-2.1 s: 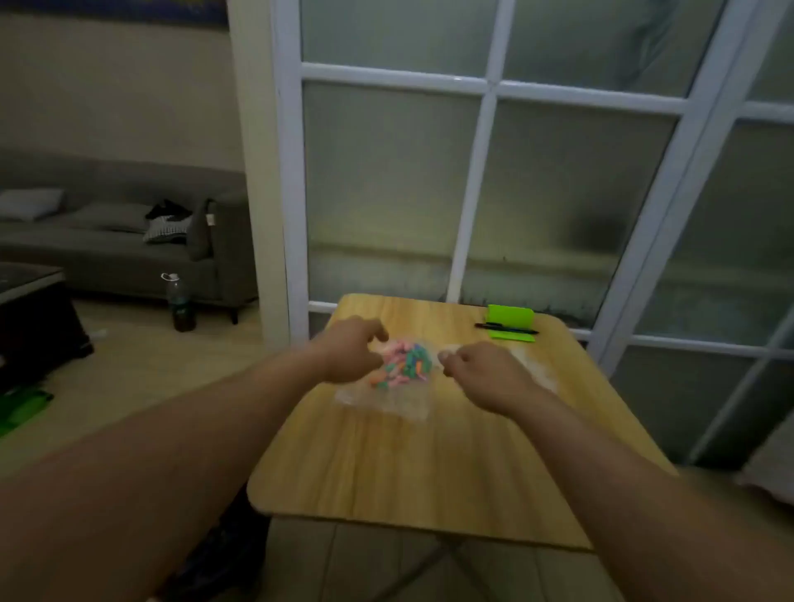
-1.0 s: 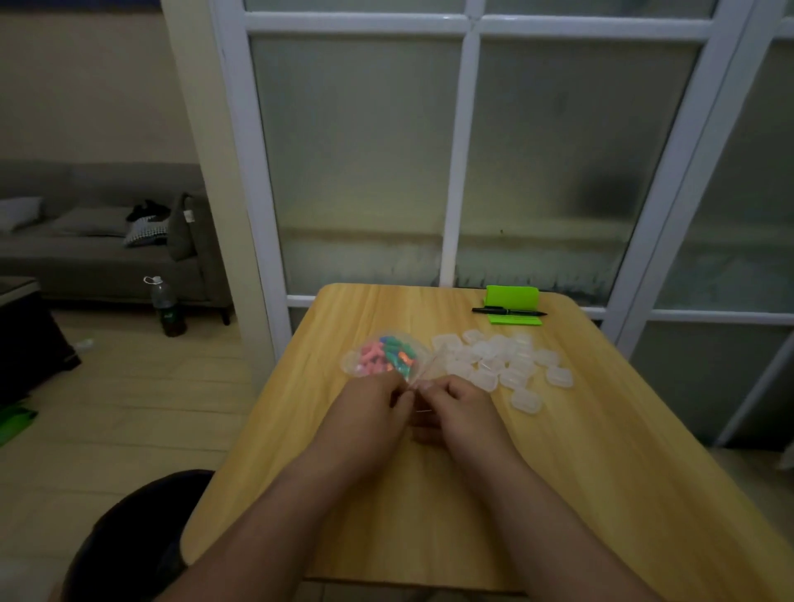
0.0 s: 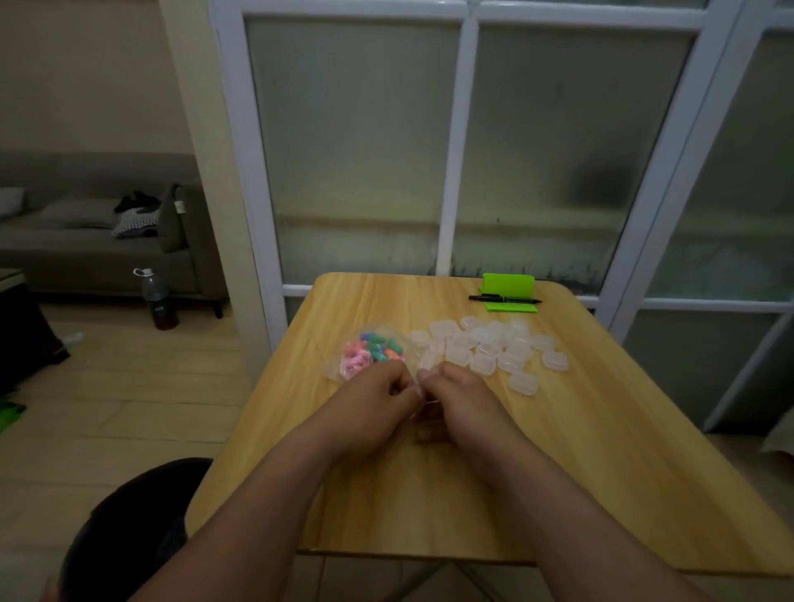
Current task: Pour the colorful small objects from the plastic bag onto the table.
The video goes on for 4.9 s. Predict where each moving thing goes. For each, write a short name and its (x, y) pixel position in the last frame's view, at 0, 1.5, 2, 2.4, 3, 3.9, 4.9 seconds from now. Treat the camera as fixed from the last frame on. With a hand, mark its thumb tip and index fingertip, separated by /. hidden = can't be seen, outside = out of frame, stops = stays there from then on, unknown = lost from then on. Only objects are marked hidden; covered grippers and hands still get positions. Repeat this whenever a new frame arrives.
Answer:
clear plastic zip bag: (378, 355) (423, 375) (417, 372) (424, 362) (437, 364) (440, 377) (412, 372)
bunch of colorful earplugs: (371, 353) (407, 387) (392, 377) (393, 347) (400, 361) (409, 370) (394, 373)
left hand: (422, 388)/(409, 404) (402, 318)/(398, 299) (370, 336)/(377, 351) (372, 319)/(375, 320) (392, 310)/(396, 306) (377, 346)/(383, 349) (357, 332)/(354, 339)
right hand: (419, 374)/(415, 392) (464, 381)/(441, 370) (416, 387)/(404, 365) (431, 379)/(414, 352) (415, 366)/(408, 339) (417, 361)/(424, 336) (386, 369)/(386, 377)

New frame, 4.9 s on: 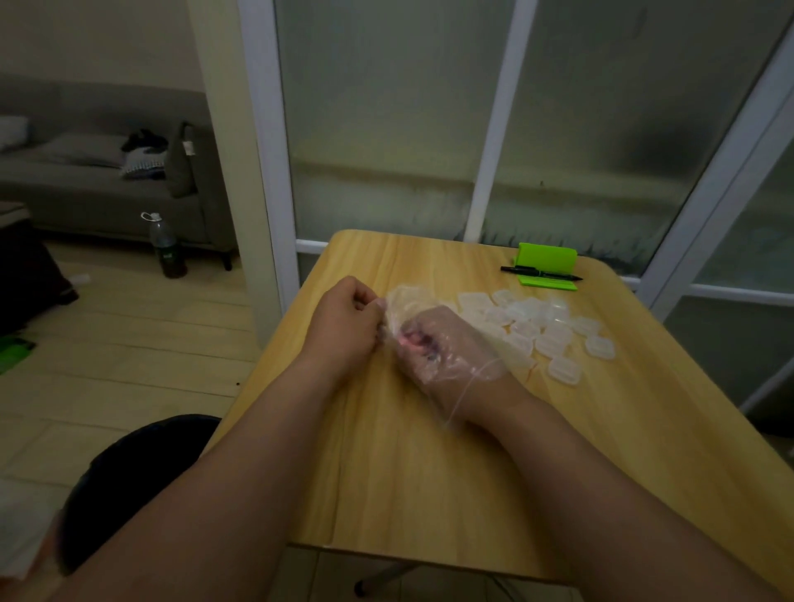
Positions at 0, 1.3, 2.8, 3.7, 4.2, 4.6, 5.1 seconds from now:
clear plastic zip bag: (439, 348) (415, 332) (398, 322) (403, 320) (402, 312) (404, 309) (402, 319)
bunch of colorful earplugs: (418, 346) (404, 344) (402, 333) (399, 339) (396, 332) stops
pink earplug: hidden hidden hidden hidden (440, 372) (396, 369) (396, 369)
left hand: (379, 297)/(376, 305) (332, 302)/(332, 305) (315, 301)/(310, 307) (351, 286)/(325, 282) (355, 285)/(367, 290) (351, 283)/(360, 289) (362, 299)/(380, 300)
right hand: (410, 342)/(409, 351) (389, 349)/(385, 334) (455, 334)/(467, 337) (430, 332)/(413, 337) (418, 334)/(406, 336) (410, 322)/(397, 287) (391, 336)/(389, 337)

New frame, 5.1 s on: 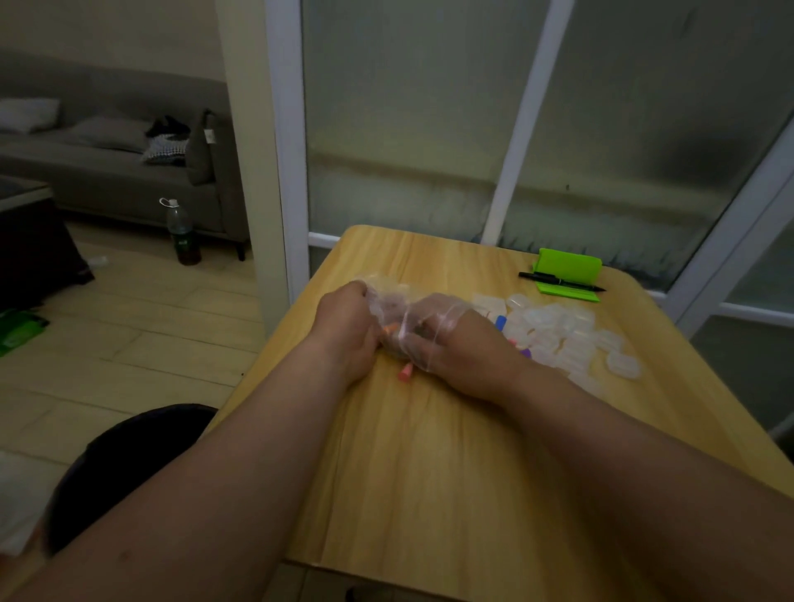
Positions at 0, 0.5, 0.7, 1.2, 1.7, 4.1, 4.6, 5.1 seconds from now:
clear plastic zip bag: (412, 320) (411, 316) (409, 316) (406, 323) (408, 323) (393, 313) stops
bunch of colorful earplugs: (401, 334) (407, 339) (407, 339) (412, 341) (426, 338) (474, 359) (485, 363) (497, 368)
left hand: (372, 297)/(390, 300) (381, 301)/(394, 299) (380, 300)/(391, 300) (370, 298)/(382, 296) (369, 292)/(378, 293) (317, 286)/(320, 287) (326, 286)/(331, 284) (325, 293)/(334, 284)
right hand: (399, 338)/(398, 339) (406, 333)/(411, 337) (389, 339)/(389, 329) (384, 355)/(385, 350) (405, 350)/(408, 352) (443, 352)/(454, 338) (426, 347)/(414, 340) (451, 335)/(439, 325)

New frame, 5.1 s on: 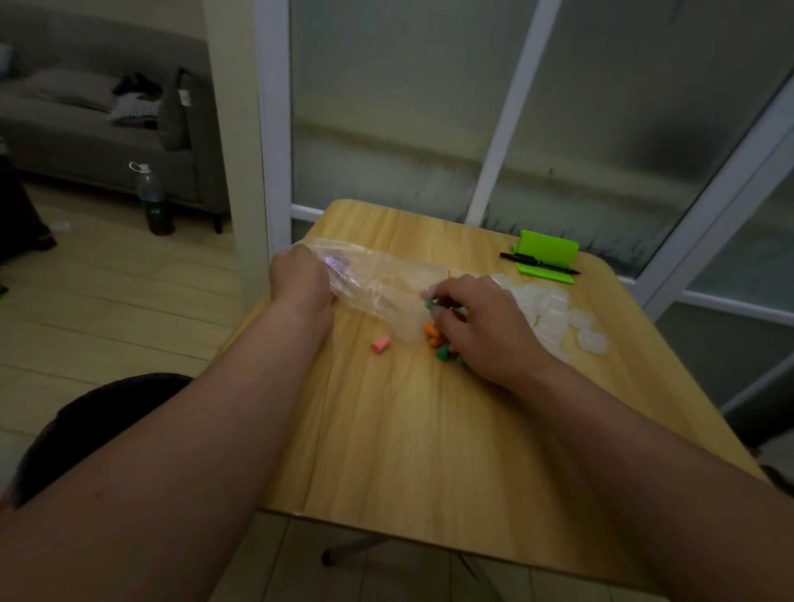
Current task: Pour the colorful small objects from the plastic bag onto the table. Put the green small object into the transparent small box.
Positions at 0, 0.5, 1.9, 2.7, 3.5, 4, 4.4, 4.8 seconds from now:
small transparent box: (557, 361) (557, 361) (557, 361) hidden (567, 367) (580, 359) (565, 365) (537, 366)
left hand: (309, 263)/(318, 256) (307, 266)/(317, 251) (289, 260)/(287, 259) (332, 247)/(321, 235) (449, 298)/(461, 312) (503, 339)/(508, 330) (546, 356)/(561, 366) (528, 362)/(523, 357)
right hand: (434, 308)/(423, 298) (446, 295)/(436, 305) (379, 332)/(389, 332) (468, 283)/(480, 298) (554, 363)/(567, 349) (557, 354)/(562, 336) (549, 350)/(554, 341) (538, 358)/(537, 344)

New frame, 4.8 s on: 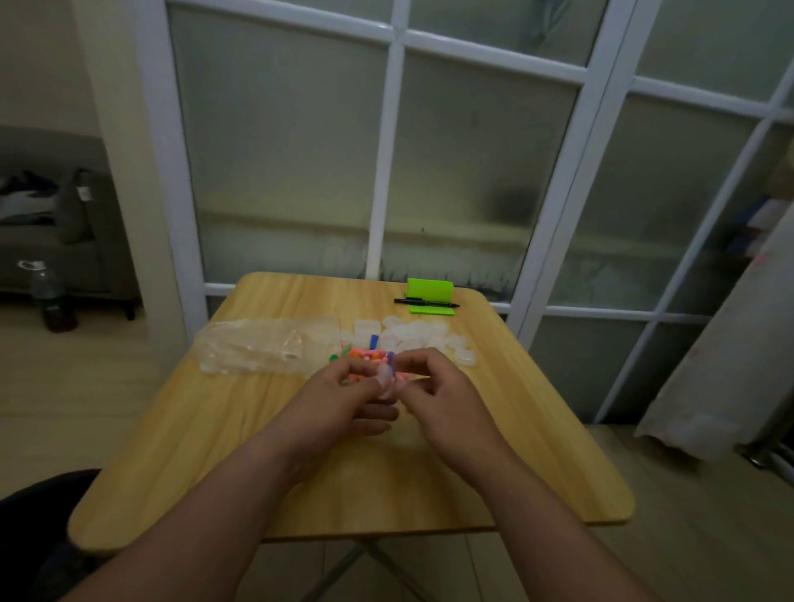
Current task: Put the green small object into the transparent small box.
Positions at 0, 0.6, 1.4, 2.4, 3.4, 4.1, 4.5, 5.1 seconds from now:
green earplug: hidden hidden hidden hidden (404, 391) (323, 413) (311, 408) (310, 407)
small transparent box: (387, 379) (370, 392) (366, 409) (355, 410) (312, 410) (319, 402) (297, 401) (294, 396)
left hand: (388, 378)/(390, 376) (380, 393)/(380, 379) (376, 415)/(382, 400) (373, 451)/(395, 424) (309, 369)/(345, 387) (311, 363)/(349, 375) (295, 361)/(334, 374) (293, 359)/(331, 372)
right hand: (396, 374)/(394, 364) (379, 383)/(380, 399) (364, 404)/(375, 412) (365, 393)/(354, 387) (406, 391)/(407, 387) (331, 413)/(322, 407) (386, 355)/(375, 353) (369, 365)/(370, 366)

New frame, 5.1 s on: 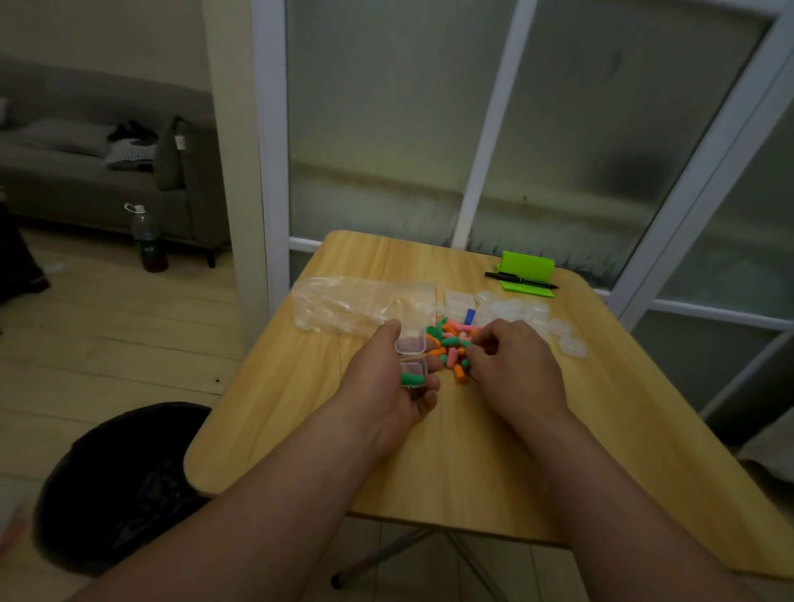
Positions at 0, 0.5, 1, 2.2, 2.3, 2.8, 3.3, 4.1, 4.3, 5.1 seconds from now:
green earplug: (412, 380) (410, 382) (432, 383) (443, 392) (456, 389) (496, 384) (544, 374) (525, 360) (525, 360) hidden
green earplug: (466, 362) (467, 362) (434, 368) (446, 384) (459, 382) (499, 375) (545, 367) (526, 354) (526, 354) hidden
small transparent box: (412, 369) (410, 371) (433, 371) (443, 385) (456, 384) (495, 378) (544, 370) (526, 356) (526, 356) hidden
small transparent box: (573, 346) (573, 346) (573, 346) (573, 346) (573, 346) (573, 346) (574, 346) (574, 347) (574, 346) (515, 370)
left hand: (399, 326)/(437, 345) (400, 326)/(437, 345) (423, 331)/(459, 345) (449, 344)/(476, 360) (464, 367)/(485, 363) (505, 383)/(519, 369) (482, 316)/(487, 317) (458, 304)/(464, 304) (464, 311)/(470, 313) (517, 360)/(518, 368)
right hand: (472, 342)/(473, 344) (480, 342)/(479, 345) (452, 373)/(453, 372) (447, 405)/(462, 388) (459, 397)/(476, 380) (494, 398)/(510, 374) (542, 371)/(560, 367) (580, 357)/(583, 329) (568, 348)/(576, 341) (508, 366)/(511, 350)

